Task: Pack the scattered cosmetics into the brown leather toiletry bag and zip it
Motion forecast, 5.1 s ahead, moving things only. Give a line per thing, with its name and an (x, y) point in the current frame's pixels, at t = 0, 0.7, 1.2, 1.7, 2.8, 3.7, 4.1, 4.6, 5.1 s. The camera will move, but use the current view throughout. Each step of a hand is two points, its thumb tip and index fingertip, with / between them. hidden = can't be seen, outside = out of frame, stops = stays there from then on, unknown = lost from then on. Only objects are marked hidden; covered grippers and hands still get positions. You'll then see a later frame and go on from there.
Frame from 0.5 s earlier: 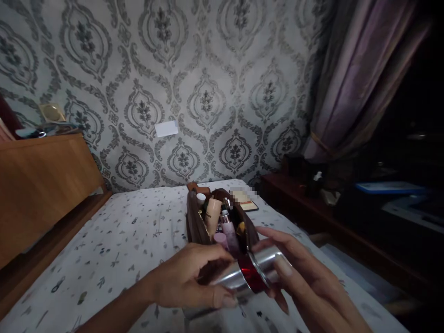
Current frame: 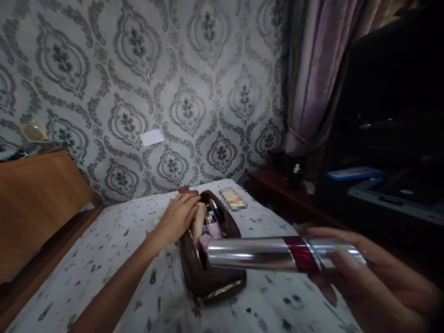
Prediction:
silver bottle with red band: (229, 247) (257, 209) (221, 194) (209, 197) (209, 202) (215, 195) (214, 200) (209, 202) (205, 211)
left hand: (196, 205)/(203, 198) (190, 208)/(194, 203) (187, 209)/(191, 204) (188, 209)/(191, 204) (189, 210)/(192, 203) (209, 203)/(203, 211) (207, 203)/(204, 211) (198, 204)/(190, 213) (195, 205)/(193, 213)

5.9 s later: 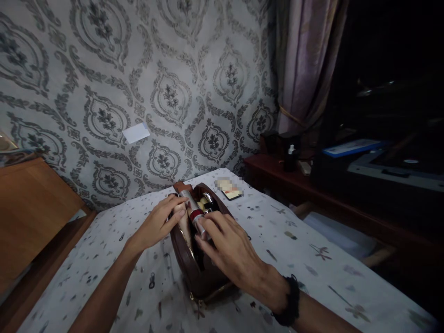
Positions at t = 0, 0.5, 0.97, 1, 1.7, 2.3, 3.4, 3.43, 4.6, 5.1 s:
silver bottle with red band: (195, 211) (202, 199) (209, 200) (209, 200) (203, 204) (198, 204) (195, 208) (195, 208) (206, 192) (214, 188)
left hand: (183, 209)/(189, 201) (193, 211)/(194, 203) (196, 206)/(197, 203) (196, 205)/(196, 202) (186, 196)/(184, 208) (187, 196)/(187, 203) (193, 195)/(197, 192) (193, 195)/(198, 193) (190, 201)/(191, 196) (193, 195)/(194, 194)
right hand: (202, 231)/(198, 230) (213, 214)/(212, 209) (220, 213)/(218, 206) (220, 213)/(218, 206) (213, 218)/(213, 212) (205, 222)/(203, 218) (201, 224)/(202, 225) (201, 224)/(202, 225) (223, 204)/(224, 201) (230, 203)/(231, 198)

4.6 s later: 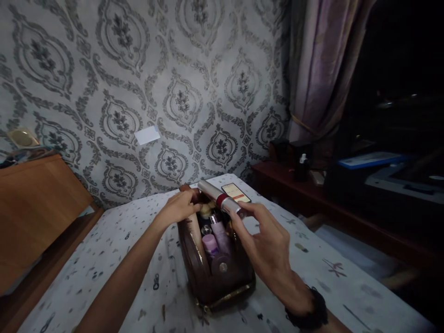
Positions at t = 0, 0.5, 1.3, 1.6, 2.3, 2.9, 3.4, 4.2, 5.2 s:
silver bottle with red band: (217, 196) (224, 193) (221, 197) (212, 208) (200, 213) (204, 213) (206, 215) (203, 214) (203, 214)
left hand: (199, 204)/(199, 200) (201, 199)/(202, 197) (205, 204)/(204, 198) (193, 189)/(196, 193) (196, 199)/(197, 196) (196, 194)/(200, 194) (201, 192)/(200, 194) (174, 198)/(179, 192) (184, 204)/(182, 196)
right hand: (235, 210)/(235, 206) (241, 209)/(243, 204) (237, 213)/(239, 209) (224, 225)/(225, 222) (206, 235)/(204, 219) (209, 232)/(210, 226) (211, 234)/(210, 227) (230, 202)/(223, 196) (212, 193)/(209, 187)

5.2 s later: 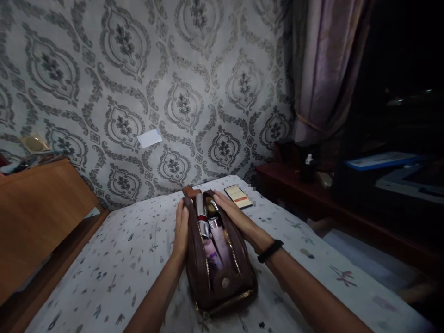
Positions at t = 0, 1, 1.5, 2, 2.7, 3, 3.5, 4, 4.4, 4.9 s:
left hand: (184, 206)/(183, 198) (186, 208)/(184, 200) (188, 185)/(193, 192) (190, 184)/(189, 183) (188, 193)/(186, 192) (189, 194)/(186, 190) (190, 196)/(189, 189) (190, 196)/(188, 185) stops
right hand: (212, 196)/(209, 190) (198, 207)/(193, 206) stops

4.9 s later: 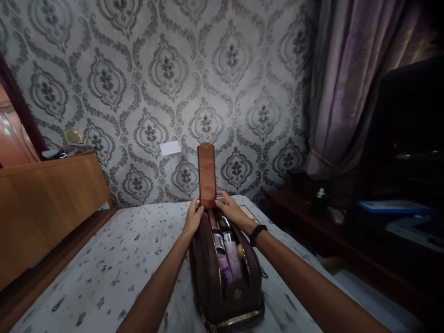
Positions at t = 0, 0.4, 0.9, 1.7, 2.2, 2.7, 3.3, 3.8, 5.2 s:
left hand: (204, 206)/(204, 196) (204, 205)/(206, 200) (205, 205)/(208, 204) (207, 217)/(211, 212) (206, 229)/(212, 223) (206, 239)/(210, 229) (217, 249)/(213, 229) (215, 247)/(211, 227) (200, 209)/(198, 207)
right hand: (214, 202)/(213, 196) (215, 200)/(216, 199) (216, 205)/(217, 205) (225, 220)/(221, 218) (227, 236)/(224, 230) (231, 241)/(226, 237) (239, 247)/(232, 235) (232, 228)/(223, 215) (214, 214)/(210, 208)

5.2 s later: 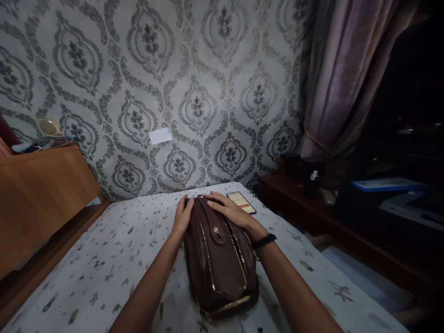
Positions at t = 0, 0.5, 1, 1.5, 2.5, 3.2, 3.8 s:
left hand: (192, 198)/(191, 196) (192, 193)/(192, 197) (195, 190)/(194, 193) (191, 190)/(194, 195) (206, 194)/(205, 195) (204, 186)/(202, 189) (204, 184)/(203, 188)
right hand: (207, 202)/(203, 196) (205, 195)/(202, 198) (206, 196)/(202, 197) (206, 197)/(203, 197) (216, 206)/(211, 195) (220, 210)/(211, 202) (219, 209)/(211, 200)

